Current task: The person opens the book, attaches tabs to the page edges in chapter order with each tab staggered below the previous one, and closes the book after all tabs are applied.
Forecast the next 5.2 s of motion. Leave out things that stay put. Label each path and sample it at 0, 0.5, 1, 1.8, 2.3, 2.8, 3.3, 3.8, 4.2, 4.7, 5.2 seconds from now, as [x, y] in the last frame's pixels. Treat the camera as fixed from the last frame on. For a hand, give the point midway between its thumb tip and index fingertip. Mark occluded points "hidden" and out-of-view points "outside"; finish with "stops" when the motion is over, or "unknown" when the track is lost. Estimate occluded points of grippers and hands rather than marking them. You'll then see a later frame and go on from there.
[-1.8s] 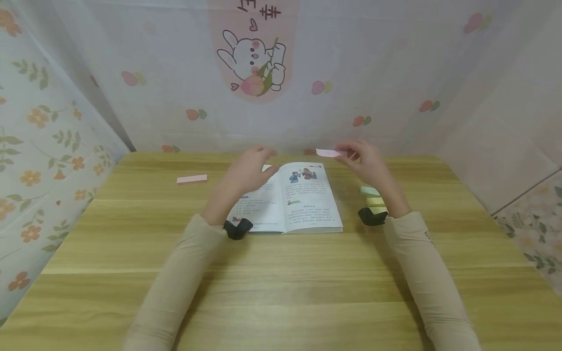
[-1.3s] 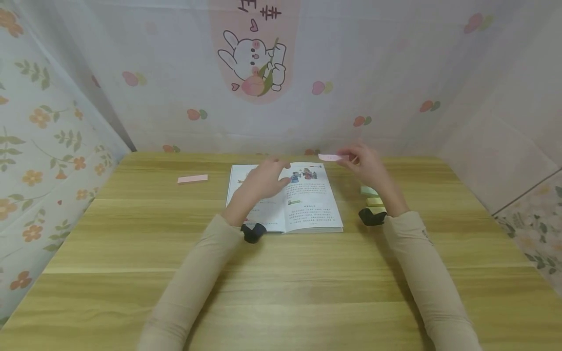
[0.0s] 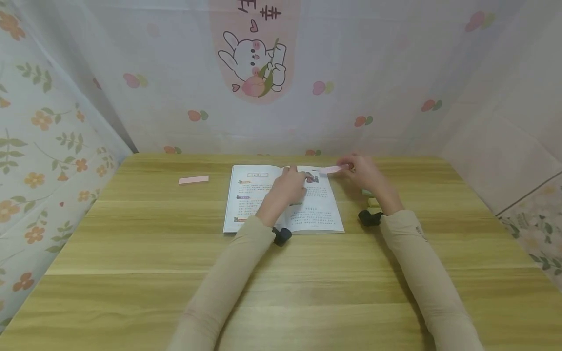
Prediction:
left hand: [308, 183] [316, 185] [320, 182] [325, 184] stops
right hand: [342, 169] [341, 172] [342, 174] [342, 175] [343, 167] [334, 175] [333, 180] stops

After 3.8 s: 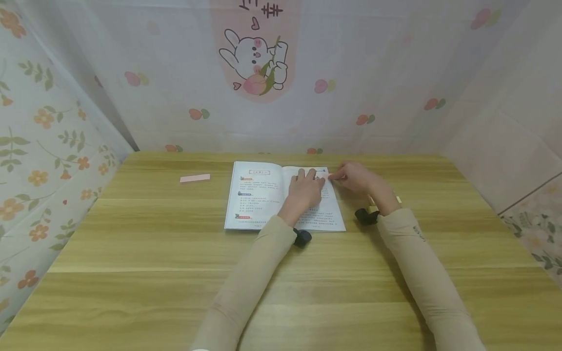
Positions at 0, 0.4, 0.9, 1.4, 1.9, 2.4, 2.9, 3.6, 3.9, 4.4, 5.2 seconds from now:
left hand: [326, 183] [326, 183] [326, 184] [326, 186] [323, 188] [323, 186] [320, 184] [305, 185] [297, 188] [289, 195] [272, 209]
right hand: [336, 180] [334, 180] [333, 180] [334, 180] [332, 175] [335, 174] [332, 174] [329, 177] [330, 181] [331, 193] [330, 215]

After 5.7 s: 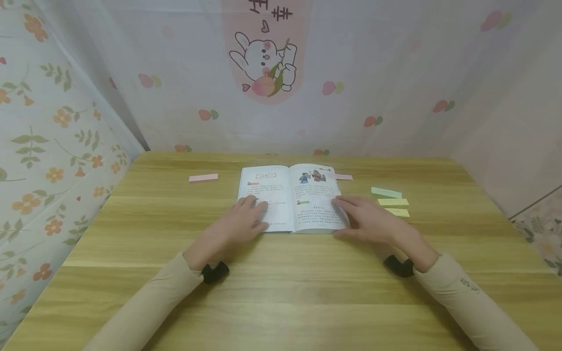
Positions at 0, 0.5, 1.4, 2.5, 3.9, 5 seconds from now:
pink sticky tab: [340, 176] [340, 176] [340, 176] [341, 179] [338, 147] [325, 135]
left hand: [270, 216] [269, 217] [270, 217] [270, 217] [270, 217] [278, 196]
right hand: [338, 218] [337, 218] [332, 221] [338, 214] [343, 196] [336, 187]

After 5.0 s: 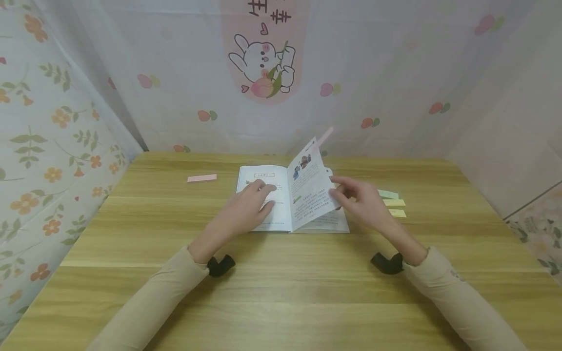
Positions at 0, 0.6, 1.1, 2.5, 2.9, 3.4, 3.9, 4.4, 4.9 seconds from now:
pink sticky tab: [323, 137] [322, 136] [313, 132] hidden hidden [288, 128] [274, 132] [257, 139] [243, 150]
left hand: [277, 196] [289, 190] [303, 181] [301, 174] [293, 173] [282, 174] [271, 176] [262, 180] [253, 188]
right hand: [334, 188] [328, 182] [320, 178] [304, 184] [300, 187] [296, 191] [290, 196] [287, 201] [286, 202]

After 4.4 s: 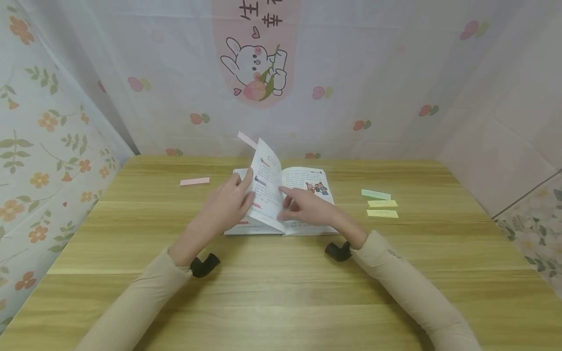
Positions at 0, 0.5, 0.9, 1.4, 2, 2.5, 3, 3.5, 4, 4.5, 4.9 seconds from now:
pink sticky tab: [249, 141] [236, 152] [227, 167] [226, 177] [225, 181] stops
left hand: [255, 183] [246, 190] [242, 201] [240, 212] [239, 217] [241, 218] [245, 216] stops
right hand: [280, 203] [280, 204] [277, 204] [275, 207] [274, 209] [275, 210] [275, 208] [280, 201] [278, 182] [278, 183] [278, 189]

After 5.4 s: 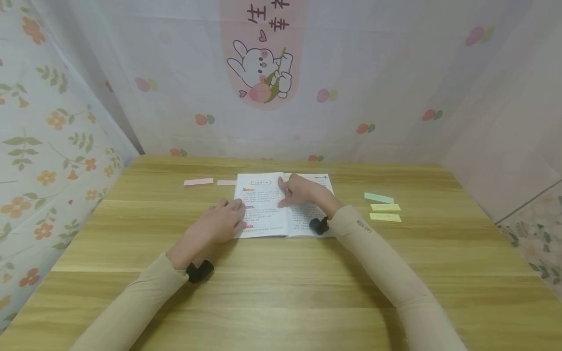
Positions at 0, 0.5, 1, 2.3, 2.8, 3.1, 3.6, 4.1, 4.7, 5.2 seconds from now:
right hand: [280, 193] [280, 201] [280, 209] [285, 226] [284, 223] [284, 220] [285, 217] [295, 206] [310, 197] [325, 195]

